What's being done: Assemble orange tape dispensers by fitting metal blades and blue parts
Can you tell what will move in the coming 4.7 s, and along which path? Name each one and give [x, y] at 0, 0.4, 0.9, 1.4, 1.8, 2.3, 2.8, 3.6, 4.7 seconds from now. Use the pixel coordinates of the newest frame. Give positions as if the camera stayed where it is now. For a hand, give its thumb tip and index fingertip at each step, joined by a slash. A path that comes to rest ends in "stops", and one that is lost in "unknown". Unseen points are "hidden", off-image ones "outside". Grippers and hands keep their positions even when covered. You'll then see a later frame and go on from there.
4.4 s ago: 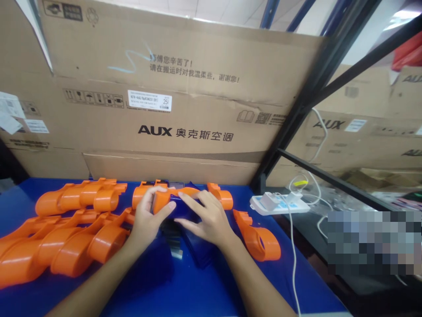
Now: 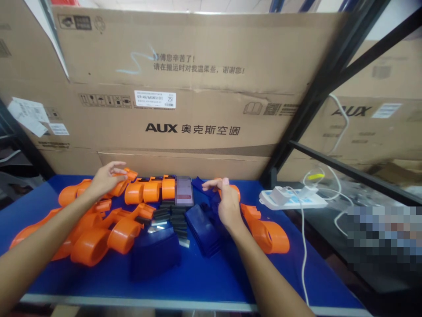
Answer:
orange tape dispenser body: [119, 182] [177, 202] [187, 216] [176, 214] [168, 212] [167, 212] [169, 212] [175, 219] [176, 220]
metal blade: [184, 242] [184, 242] [184, 242] [184, 242] [187, 230] [190, 215] [193, 201] [198, 182] [198, 186]
left hand: [131, 174]/[126, 165] [181, 200]/[180, 178] [192, 191]/[195, 186] unknown
right hand: [226, 177]/[204, 186] [204, 183]/[198, 183] [205, 180]/[198, 193] [186, 239]/[192, 232] [185, 239]/[189, 240] [192, 236]/[192, 237] [197, 194]/[194, 191] [205, 182]/[205, 178] [205, 187]/[203, 186]

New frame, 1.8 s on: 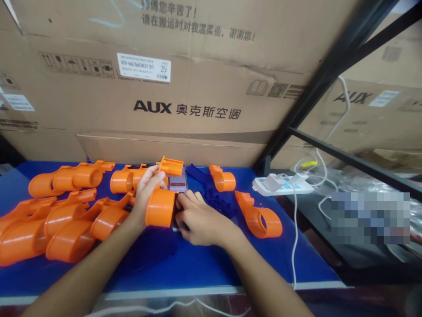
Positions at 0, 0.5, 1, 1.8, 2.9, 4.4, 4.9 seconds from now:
orange tape dispenser body: [161, 202] [161, 201] [162, 202] [170, 209] [170, 210] [171, 211] [161, 203]
metal blade: [182, 220] [186, 204] [189, 190] [195, 168] [195, 172] [182, 169] [170, 163]
left hand: [165, 171]/[162, 172] [164, 171]/[161, 171] [164, 171]/[163, 169] [172, 175]/[170, 171] [175, 176]/[175, 169] [176, 177]/[173, 169] [165, 169]/[164, 170]
right hand: [180, 228]/[183, 228] [187, 225]/[188, 226] [194, 182]/[190, 178] [203, 168]/[203, 164] [203, 174]/[200, 172] [197, 175]/[191, 172] [188, 190]/[183, 186]

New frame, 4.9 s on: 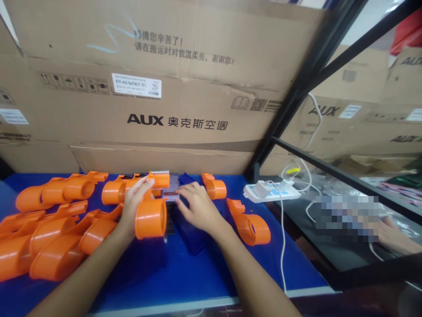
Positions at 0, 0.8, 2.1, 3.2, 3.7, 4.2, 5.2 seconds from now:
orange tape dispenser body: [152, 213] [155, 217] [163, 230] [155, 221] [155, 221] [156, 223] [157, 226]
metal blade: [160, 173] [164, 174] [166, 184] [163, 179] [162, 179] [163, 180] [166, 182]
black strip insert: hidden [166, 198] [172, 189] [163, 183] [162, 183] [163, 184] [166, 186]
left hand: [156, 179]/[155, 180] [158, 182]/[158, 179] [168, 188]/[167, 186] [156, 180]/[154, 190] [157, 179]/[155, 188] [157, 180]/[156, 188] [160, 182]/[160, 187]
right hand: [179, 199]/[174, 195] [175, 201]/[169, 195] [183, 193]/[174, 184] [195, 198]/[192, 193] [196, 197]/[195, 197] [191, 193]/[189, 187] [189, 198]/[189, 194]

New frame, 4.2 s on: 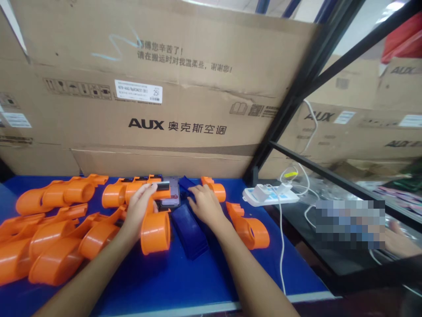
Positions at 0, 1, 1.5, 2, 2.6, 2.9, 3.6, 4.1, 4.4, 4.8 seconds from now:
orange tape dispenser body: [156, 226] [157, 229] [157, 229] [159, 226] [163, 236] [162, 242] [165, 234] [164, 235] [165, 234] [159, 236]
metal blade: [163, 183] [167, 185] [167, 185] [165, 182] [165, 188] [168, 193] [163, 186] stops
black strip insert: [163, 188] [167, 189] [167, 190] [165, 187] [165, 192] [169, 197] [164, 191] [161, 191] [161, 191] [159, 189]
small blue plastic part: hidden hidden [189, 202] [193, 188] [183, 184] [180, 186] [183, 183] [176, 189] stops
left hand: [157, 183]/[156, 191] [161, 185]/[160, 190] [162, 186]/[162, 190] [158, 183]/[162, 190] [170, 192]/[168, 192] [171, 196]/[172, 195] [170, 194]/[169, 188] [170, 193]/[166, 189] [168, 193]/[165, 188] [165, 191]/[164, 191]
right hand: [190, 197]/[189, 190] [188, 201]/[188, 197] [188, 205]/[188, 200] [187, 188]/[185, 181] [186, 186]/[184, 179] [181, 190]/[179, 179] [183, 188]/[181, 179] [179, 197]/[177, 191] [181, 193]/[184, 196] [180, 194]/[182, 195]

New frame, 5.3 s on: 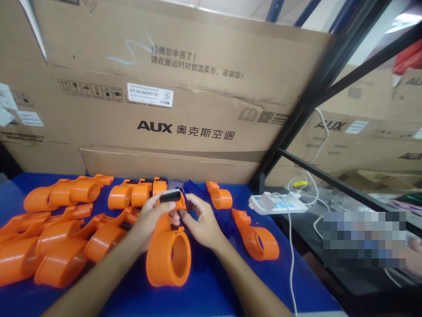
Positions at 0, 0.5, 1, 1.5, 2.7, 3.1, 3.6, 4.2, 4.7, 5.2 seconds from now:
orange tape dispenser body: [168, 250] [170, 251] [173, 247] [169, 243] [166, 254] [161, 265] [168, 257] [168, 258] [170, 231] [173, 235]
black strip insert: [170, 197] [174, 201] [172, 200] [169, 197] [174, 201] [177, 206] hidden hidden hidden hidden
small blue plastic part: [187, 203] [188, 199] [187, 197] [182, 201] [186, 198] [187, 202] [187, 206] [184, 204] [161, 188] [163, 190]
left hand: [177, 203]/[177, 197] [182, 206]/[182, 199] [179, 203]/[177, 195] [176, 203]/[173, 196] [179, 205]/[180, 193] [182, 210]/[176, 191] [183, 211]/[186, 193] [187, 210]/[189, 195] [167, 188]/[175, 186] [170, 191]/[177, 187]
right hand: [181, 206]/[178, 205] [188, 197]/[188, 202] [186, 199]/[188, 200] [185, 206]/[181, 204] [190, 197]/[185, 193] [190, 201]/[176, 195] [191, 199]/[190, 193] [184, 201]/[192, 201] [188, 208]/[197, 211] [199, 205]/[203, 210]

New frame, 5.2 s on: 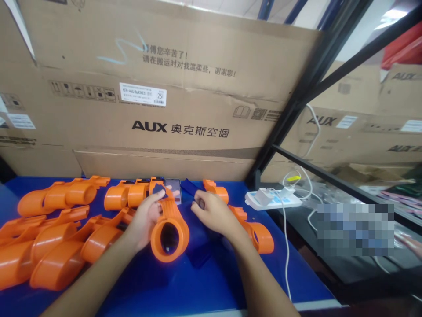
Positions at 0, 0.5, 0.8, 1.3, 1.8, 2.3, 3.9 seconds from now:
orange tape dispenser body: [169, 232] [178, 234] [174, 231] [187, 216] [189, 213] [184, 207] [166, 195]
small blue plastic part: [159, 189] [162, 193] [160, 190] [163, 196] [163, 194] [162, 199] hidden
translucent blue cover: [190, 188] [184, 191] [178, 193] [189, 190] [187, 192] [188, 195] [182, 202]
left hand: [165, 189]/[172, 186] [171, 193]/[176, 188] [168, 191]/[173, 183] [168, 192]/[168, 182] [168, 192]/[168, 185] [168, 198]/[165, 178] [169, 198]/[162, 180]
right hand: [195, 203]/[199, 207] [187, 193]/[185, 192] [182, 200]/[175, 187] [192, 196]/[188, 184] [189, 198]/[185, 187] [188, 207]/[186, 181] [183, 214]/[183, 185]

